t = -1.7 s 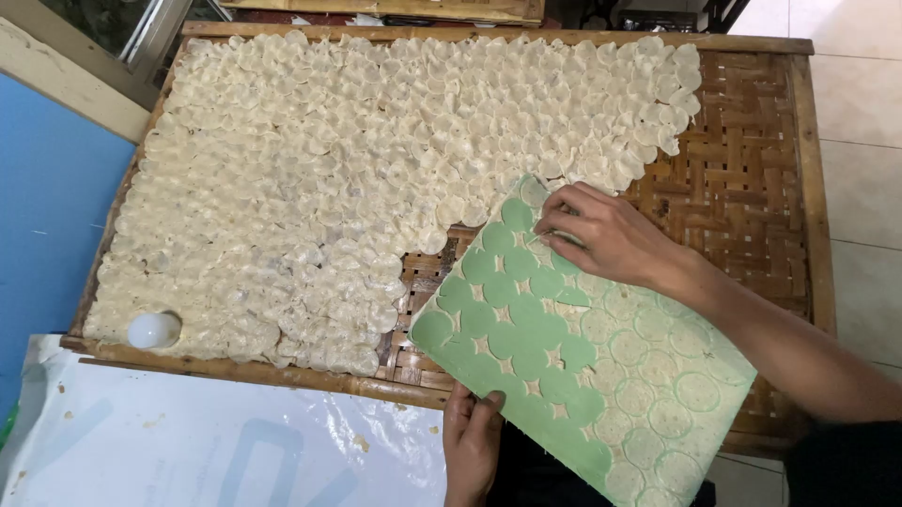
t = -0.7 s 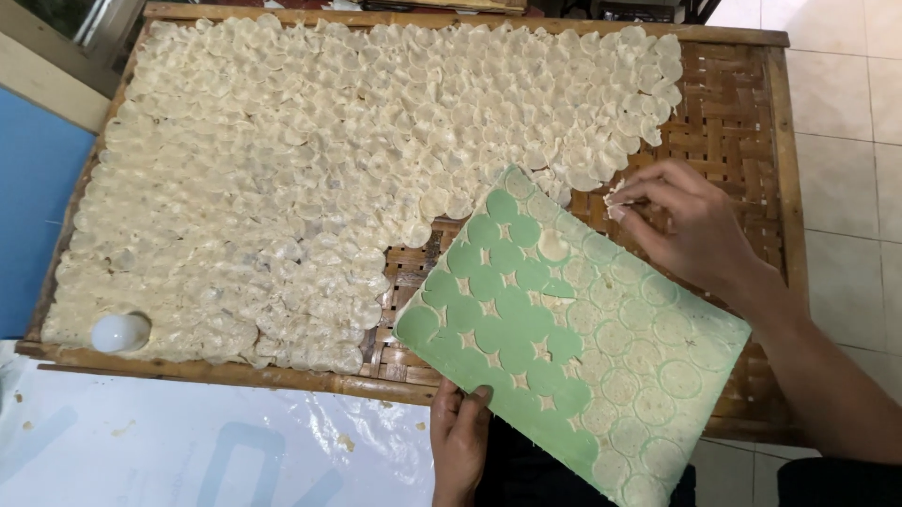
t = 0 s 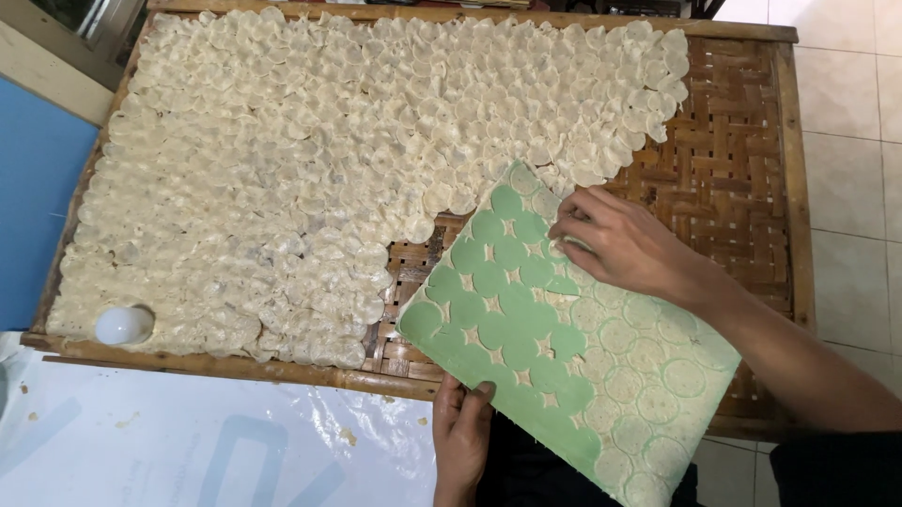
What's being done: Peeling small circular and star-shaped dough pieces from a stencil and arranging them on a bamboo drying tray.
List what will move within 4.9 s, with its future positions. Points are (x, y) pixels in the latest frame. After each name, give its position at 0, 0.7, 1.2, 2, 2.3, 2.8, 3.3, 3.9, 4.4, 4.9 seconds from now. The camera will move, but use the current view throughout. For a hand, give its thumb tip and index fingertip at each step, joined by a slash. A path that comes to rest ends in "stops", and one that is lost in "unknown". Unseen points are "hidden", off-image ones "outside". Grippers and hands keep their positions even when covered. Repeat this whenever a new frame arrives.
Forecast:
round dough piece: (555, 242) (626, 192) (659, 130) hidden hidden hidden hidden hidden hidden hidden
round dough piece: (581, 269) (582, 269) (583, 270) (581, 267) (582, 267) (585, 265) (631, 234) (632, 170) stops
right hand: (566, 244)/(559, 236) (646, 196)/(646, 181) (661, 146)/(664, 120) (603, 261)/(576, 246) (603, 269)/(579, 260) (595, 272)/(579, 256) (644, 243)/(635, 230) (644, 168)/(649, 152) (648, 166)/(656, 132) (603, 315)/(584, 301)

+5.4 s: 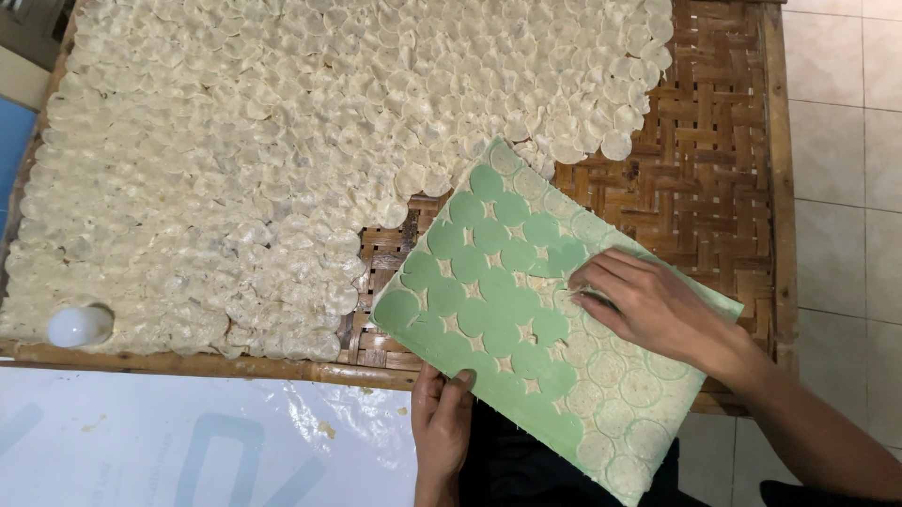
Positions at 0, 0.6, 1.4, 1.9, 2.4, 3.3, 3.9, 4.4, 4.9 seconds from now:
round dough piece: (571, 296) (581, 300) (645, 137) (647, 107) (657, 122) stops
round dough piece: (505, 158) (501, 156) (503, 159) (503, 161) (503, 169) (500, 177) (510, 172) stops
right hand: (580, 301)/(577, 289) (592, 306)/(581, 298) (661, 128)/(661, 118) (663, 98)/(659, 91) (665, 120)/(670, 65) (592, 260)/(583, 246) (585, 257)/(589, 242) (588, 251)/(585, 237) (586, 250)/(595, 236)

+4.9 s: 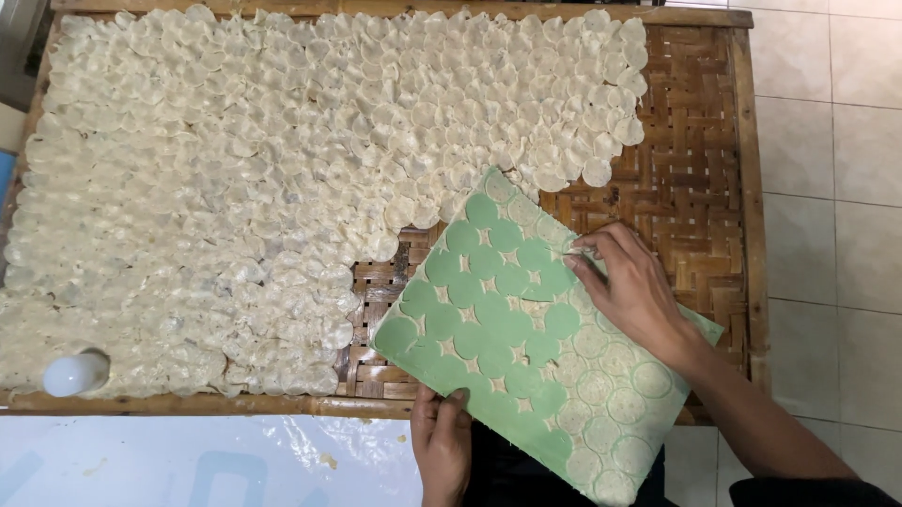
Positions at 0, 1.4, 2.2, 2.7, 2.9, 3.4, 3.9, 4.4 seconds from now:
round dough piece: (579, 251) (591, 238) (636, 60) (652, 45) (648, 42) (663, 34) (675, 68) (678, 66)
right hand: (573, 262)/(581, 248) (604, 244)/(605, 232) (646, 51)/(651, 41) (662, 33)/(663, 25) (668, 41)/(659, 26) (687, 13)/outside (710, 45)/(707, 32) (689, 70)/(696, 66)

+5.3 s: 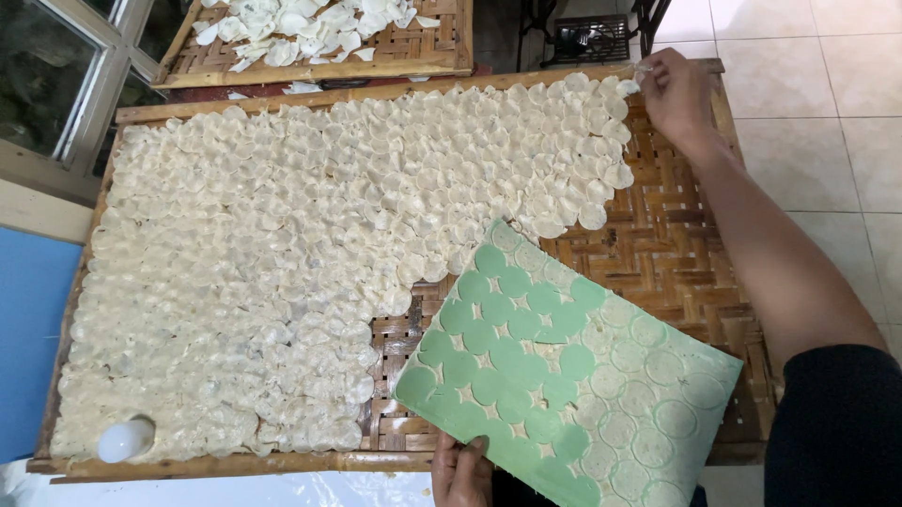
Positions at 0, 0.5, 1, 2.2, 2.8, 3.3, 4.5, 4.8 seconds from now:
round dough piece: (528, 256) (531, 255) (530, 249) (530, 252) (535, 247) (547, 235) (637, 100) (640, 102)
right hand: (645, 78)/(646, 68) (672, 71)/(671, 76) (570, 224)/(558, 213) (540, 255)/(536, 252) (544, 250)/(542, 246) (551, 239)/(545, 225) (650, 95)/(652, 96) (659, 101)/(659, 84)

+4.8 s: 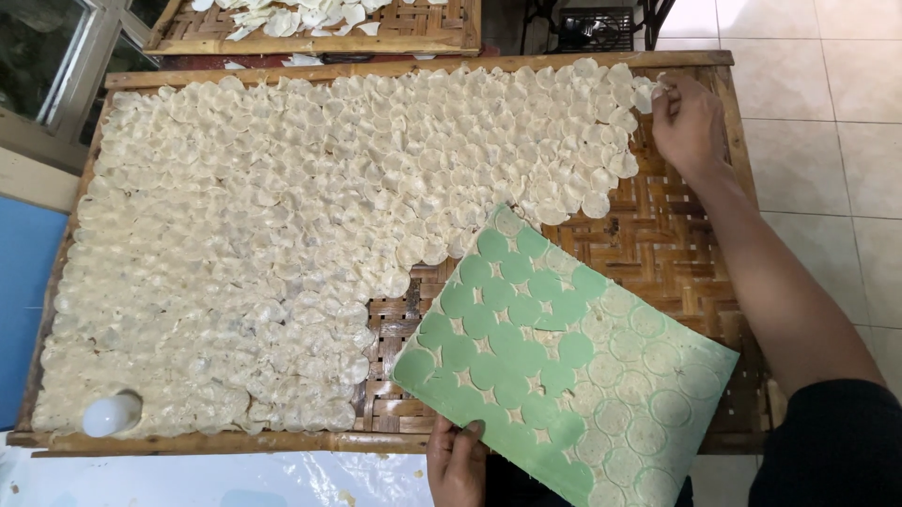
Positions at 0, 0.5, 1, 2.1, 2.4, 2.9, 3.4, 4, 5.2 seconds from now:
green stencil sheet: (558, 362) (559, 362) (562, 362) (563, 361) (563, 360) (564, 364) (567, 364) (568, 363) (443, 341)
round dough piece: (509, 223) (508, 224) (514, 219) (525, 212) (529, 209) (622, 131) (644, 111) (634, 113) (634, 113)
round dough piece: hidden hidden hidden hidden hidden (667, 360) (668, 358) (670, 358) (542, 295)
left hand: (477, 433)/(470, 393) (475, 435)/(467, 395) (481, 435)/(476, 398) (484, 435)/(483, 403) (485, 435)/(483, 399) (485, 437)/(480, 401) (484, 436)/(476, 397) (484, 435)/(479, 400) (358, 426)/(375, 406)
right hand: (664, 97)/(664, 80) (609, 144)/(611, 133) (521, 228)/(516, 214) (529, 217)/(527, 215) (526, 216)/(525, 207) (632, 126)/(635, 122) (659, 109)/(661, 95) (657, 121)/(669, 83) (563, 297)/(554, 277)

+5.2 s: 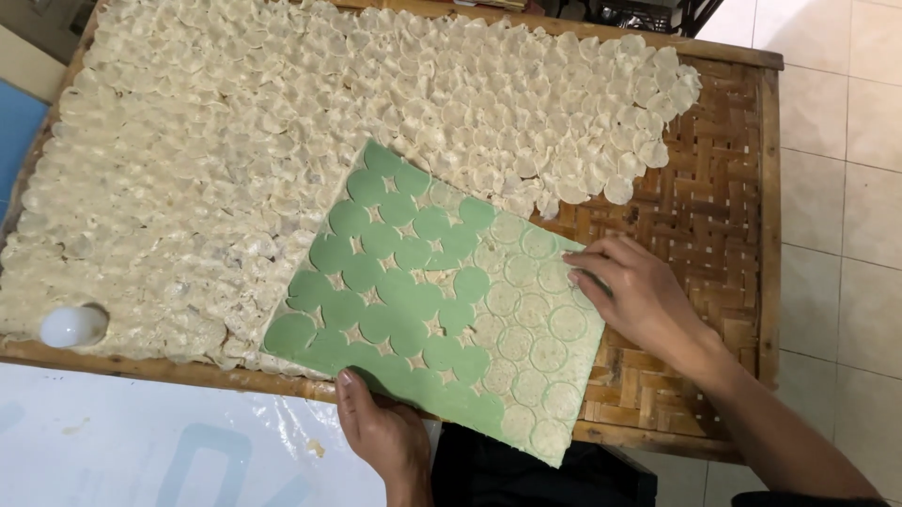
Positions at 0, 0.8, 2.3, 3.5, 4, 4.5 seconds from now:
round dough piece: (555, 276) (542, 265) (650, 142) (668, 116) stops
right hand: (575, 281)/(569, 259) (564, 272)/(559, 261) (663, 143)/(668, 132) (709, 116)/(743, 71) (618, 297)/(592, 276) (586, 316)/(573, 301)

